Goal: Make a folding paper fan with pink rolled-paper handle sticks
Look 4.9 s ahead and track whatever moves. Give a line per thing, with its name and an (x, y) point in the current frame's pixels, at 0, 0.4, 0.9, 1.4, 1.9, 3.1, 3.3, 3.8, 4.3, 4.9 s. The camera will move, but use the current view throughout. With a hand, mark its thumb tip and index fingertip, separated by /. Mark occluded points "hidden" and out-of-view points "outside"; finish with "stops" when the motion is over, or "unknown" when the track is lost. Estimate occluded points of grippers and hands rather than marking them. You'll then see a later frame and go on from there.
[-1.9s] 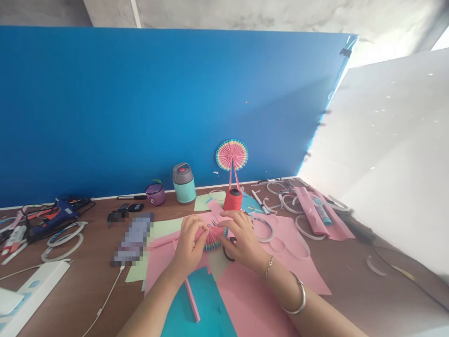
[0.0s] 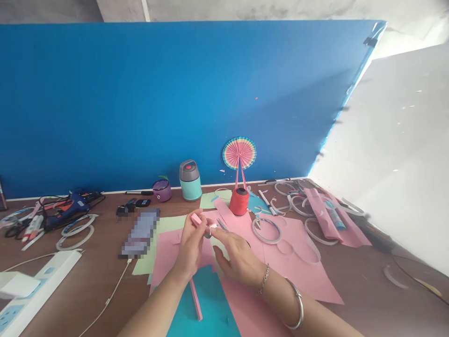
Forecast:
pink pleated paper fan: (203, 226) (202, 225) (211, 231) (211, 233) (212, 233) (212, 233) (213, 234) (208, 232) (213, 234) (214, 235)
left hand: (200, 218)/(202, 212) (204, 219)/(203, 212) (210, 225)/(217, 229) (205, 223)/(217, 233) (212, 227)/(217, 235) (211, 225)/(217, 234) (211, 225)/(217, 234) (204, 220)/(208, 230) (208, 224)/(216, 235) (214, 230)/(220, 232)
right hand: (221, 247)/(210, 231) (221, 248)/(211, 234) (221, 239)/(223, 244) (218, 237)/(220, 241) (217, 239)/(220, 244) (215, 237)/(218, 242) (215, 239)/(217, 241) (225, 230)/(228, 236) (219, 237)/(221, 243) (217, 236)/(223, 246)

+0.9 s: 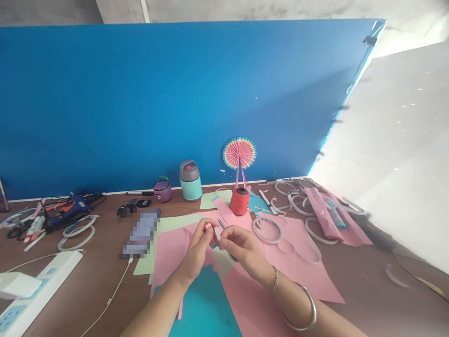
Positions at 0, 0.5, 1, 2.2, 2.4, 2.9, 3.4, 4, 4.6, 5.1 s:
left hand: (210, 225)/(218, 228) (205, 223)/(218, 233) (213, 227)/(218, 235) (211, 225)/(218, 234) (211, 225)/(218, 234) (204, 220)/(208, 230) (209, 224)/(216, 235) (215, 230)/(220, 232) stops
right hand: (221, 239)/(224, 244) (218, 237)/(220, 241) (217, 239)/(220, 243) (216, 237)/(219, 242) (215, 238)/(218, 240) (226, 229)/(228, 236) (219, 236)/(222, 243) (218, 236)/(224, 246) (217, 236)/(223, 245) (217, 240)/(219, 242)

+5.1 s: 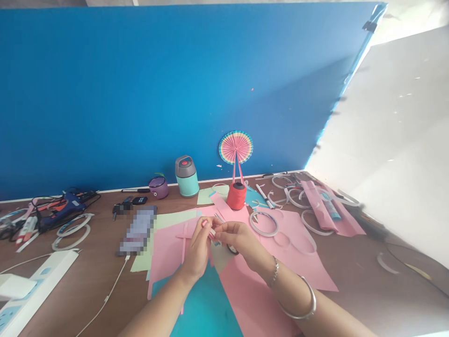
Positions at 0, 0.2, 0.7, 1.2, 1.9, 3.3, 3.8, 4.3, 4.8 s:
left hand: (209, 221)/(218, 224) (210, 221)/(218, 225) (213, 221)/(222, 228) (216, 223)/(222, 235) (206, 218)/(208, 224) (210, 219)/(214, 217) (210, 226)/(212, 218) (212, 224)/(208, 221) (209, 219)/(218, 218)
right hand: (213, 235)/(215, 237) (215, 237)/(214, 230) (217, 240)/(217, 233) (218, 241)/(216, 235) (212, 238)/(219, 237) (224, 236)/(219, 219) (231, 222)/(224, 219) (220, 236)/(219, 208) (226, 227)/(222, 216)

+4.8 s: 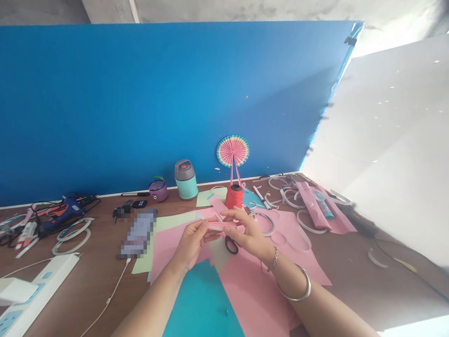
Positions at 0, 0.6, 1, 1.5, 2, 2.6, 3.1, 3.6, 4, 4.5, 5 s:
pink pleated paper fan: (216, 227) (218, 223) (217, 226) (217, 226) (218, 228) (218, 228) (217, 226) (219, 227) (219, 225) (210, 216) (213, 221)
left hand: (209, 219)/(217, 218) (214, 225)/(214, 220) (216, 228)/(218, 222) (216, 229)/(220, 223) (216, 231)/(224, 224) (217, 230)/(225, 226) (214, 228)/(220, 224) (216, 230)/(222, 224) (215, 231)/(223, 225) (203, 220)/(204, 215) (207, 224)/(210, 218)
right hand: (225, 227)/(221, 216) (230, 219)/(226, 215) (225, 224)/(221, 225) (222, 224)/(219, 230) (224, 225)/(222, 234) (226, 227)/(223, 234) (224, 226)/(222, 233) (224, 227)/(221, 233) (226, 228)/(223, 234) (243, 213)/(241, 217) (238, 208)/(233, 201)

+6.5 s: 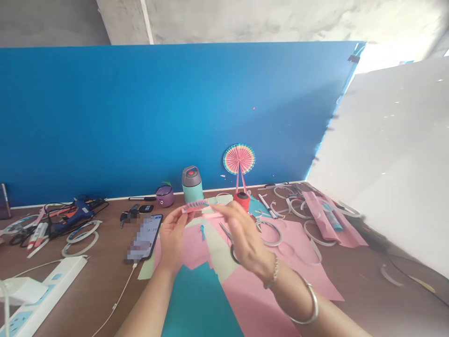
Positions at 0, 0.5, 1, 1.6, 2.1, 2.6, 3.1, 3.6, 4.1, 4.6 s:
pink pleated paper fan: (196, 206) (217, 220) (220, 224) (222, 225) (221, 225) (222, 226) (222, 227) (222, 226) (221, 221) (221, 217)
pink rolled-paper stick: (213, 216) (201, 212) (208, 217) (210, 217) (210, 217) (211, 218) (212, 218) (214, 216) (218, 206) (217, 203)
left hand: (186, 213)/(185, 208) (207, 229)/(212, 220) (213, 230)/(217, 225) (214, 232)/(218, 225) (215, 232)/(218, 226) (217, 233)/(220, 228) (218, 234)/(221, 229) (218, 234)/(222, 229) (217, 231)/(214, 226) (211, 230)/(206, 225)
right hand: (231, 218)/(212, 211) (228, 225)/(228, 235) (230, 226)/(231, 236) (229, 225)/(231, 236) (229, 226)/(231, 235) (229, 228)/(232, 235) (224, 230)/(232, 234) (224, 229)/(234, 234) (224, 228)/(226, 234) (229, 225)/(230, 230)

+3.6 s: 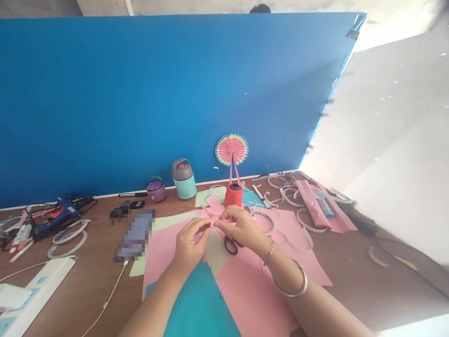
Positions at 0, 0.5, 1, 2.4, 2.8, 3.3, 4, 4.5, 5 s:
pink pleated paper fan: (213, 219) (213, 214) (212, 211) (212, 210) (219, 218) (215, 213) (206, 211) (199, 205) (213, 195)
pink rolled-paper stick: (205, 210) (208, 199) (208, 196) (200, 181) (200, 222) (196, 212) (182, 215) (182, 226) (203, 222)
left hand: (210, 228)/(214, 223) (208, 225)/(205, 220) (202, 223)/(197, 219) (203, 228)/(201, 218) (196, 225)/(195, 200) (211, 226)/(191, 200) (199, 219)/(172, 202) (189, 215)/(176, 203) (201, 217)/(195, 204)
right hand: (216, 222)/(226, 226) (216, 221)/(218, 227) (220, 217)/(222, 222) (222, 218)/(221, 210) (231, 213)/(227, 211) (238, 213)/(233, 212) (230, 218)/(227, 212) (217, 223)/(215, 227) (225, 215)/(225, 222)

